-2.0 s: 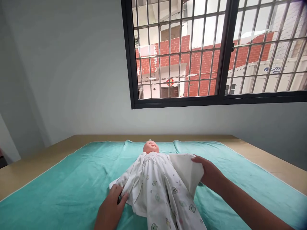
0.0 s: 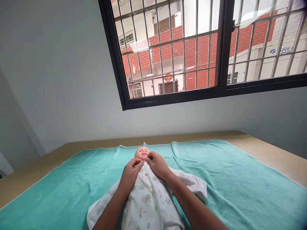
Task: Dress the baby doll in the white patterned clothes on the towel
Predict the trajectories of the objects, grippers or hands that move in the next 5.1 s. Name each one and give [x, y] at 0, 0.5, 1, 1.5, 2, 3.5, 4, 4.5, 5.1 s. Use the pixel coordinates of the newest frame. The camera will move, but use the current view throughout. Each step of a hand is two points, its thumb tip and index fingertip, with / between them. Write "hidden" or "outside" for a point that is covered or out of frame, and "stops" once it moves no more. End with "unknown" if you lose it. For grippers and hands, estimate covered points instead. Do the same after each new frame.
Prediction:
white patterned baby shirt: [149, 183] [145, 187] [143, 194] [145, 195] stops
left hand: [144, 161]/[144, 164] [141, 163]/[141, 168] [136, 163]/[133, 172] [139, 162]/[138, 168] [141, 164]/[140, 167] [142, 164]/[141, 166] [143, 165]/[139, 167] [141, 166]/[139, 165] [140, 169]/[138, 163]
right hand: [149, 159]/[148, 162] [144, 166]/[149, 169] [142, 169]/[145, 171] [142, 168]/[147, 172] [141, 165]/[143, 167] [141, 166]/[146, 168] [141, 166]/[143, 168] [139, 168]/[140, 168] [140, 169]/[140, 166]

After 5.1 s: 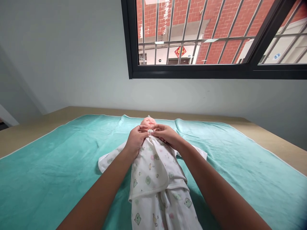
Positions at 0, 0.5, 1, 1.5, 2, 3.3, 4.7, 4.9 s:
left hand: [151, 135]/[148, 129] [151, 131]/[150, 130] [153, 143]/[155, 144] [156, 138]/[150, 143] [148, 134]/[146, 138] [157, 135]/[150, 140] [157, 135]/[151, 143] [150, 136]/[152, 132]
right hand: [152, 134]/[150, 132] [150, 130]/[157, 135] [159, 144]/[166, 145] [161, 141]/[164, 144] [156, 141]/[165, 144] [157, 132]/[161, 137] [157, 138]/[157, 137] [156, 133]/[158, 134]

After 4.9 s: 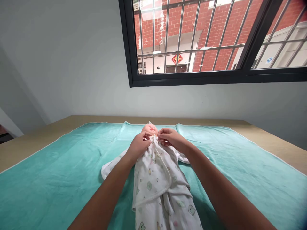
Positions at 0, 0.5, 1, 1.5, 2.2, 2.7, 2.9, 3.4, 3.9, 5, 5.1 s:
left hand: [151, 142]/[153, 138] [154, 138]/[156, 137] [151, 136]/[152, 137] [154, 136]/[155, 139] [156, 135]/[156, 139] [157, 135]/[158, 137] [156, 138]/[158, 135] [156, 137]/[157, 135] [156, 136]/[156, 137] [153, 138]/[151, 135] [153, 138]/[151, 135]

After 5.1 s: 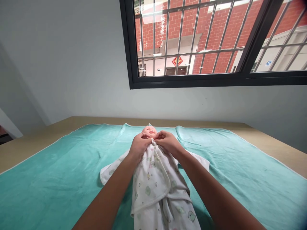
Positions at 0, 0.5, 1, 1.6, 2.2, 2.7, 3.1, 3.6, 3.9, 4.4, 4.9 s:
left hand: [153, 141]/[151, 138] [155, 139]/[151, 138] [152, 138]/[150, 136] [154, 140]/[151, 135] [152, 141]/[156, 140] [148, 143]/[151, 143] [159, 177]/[159, 164] [161, 167]/[162, 167] [161, 171]/[160, 174] [157, 173]/[155, 177] [155, 169]/[153, 174]
right hand: [154, 141]/[156, 140] [152, 142]/[154, 141] [154, 142]/[153, 139] [154, 141]/[153, 141] [155, 140]/[154, 141] [159, 142]/[156, 143] [172, 193]/[166, 175] [163, 176]/[162, 175] [164, 181]/[166, 180] [166, 178]/[166, 174] [171, 170]/[175, 176]

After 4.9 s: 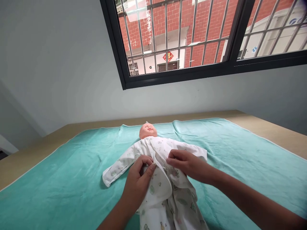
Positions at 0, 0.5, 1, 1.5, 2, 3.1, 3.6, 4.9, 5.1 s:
left hand: [154, 163]/[153, 168] [159, 164]/[158, 171] [160, 159]/[157, 166] [161, 160]/[158, 166] [163, 161]/[160, 167] [166, 162]/[163, 169] [159, 165]/[161, 171] [163, 165]/[168, 159] [162, 163]/[166, 162]
right hand: [169, 162]/[173, 167] [166, 160]/[173, 165] [165, 160]/[166, 165] [165, 162]/[167, 168] [163, 164]/[167, 173] [165, 167]/[166, 167] [164, 167]/[166, 168] [164, 163]/[164, 164] [165, 164]/[164, 165]

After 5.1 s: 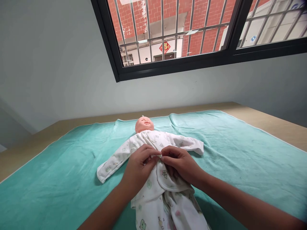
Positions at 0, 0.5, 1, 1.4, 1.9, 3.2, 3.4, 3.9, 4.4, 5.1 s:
left hand: [158, 157]/[162, 156] [158, 157]/[163, 155] [153, 156]/[159, 153] [153, 156]/[157, 154] [151, 196]/[155, 190] [118, 205]/[119, 213] [122, 207]/[124, 223] [125, 212]/[134, 213] [107, 162]/[105, 166] [105, 162]/[104, 165]
right hand: [161, 158]/[160, 159] [160, 155]/[163, 160] [159, 162]/[164, 161] [158, 164]/[163, 162] [181, 201]/[174, 192] [201, 188]/[201, 194] [202, 187]/[201, 193] [201, 183]/[203, 190] [204, 148]/[202, 149] [197, 144]/[199, 143]

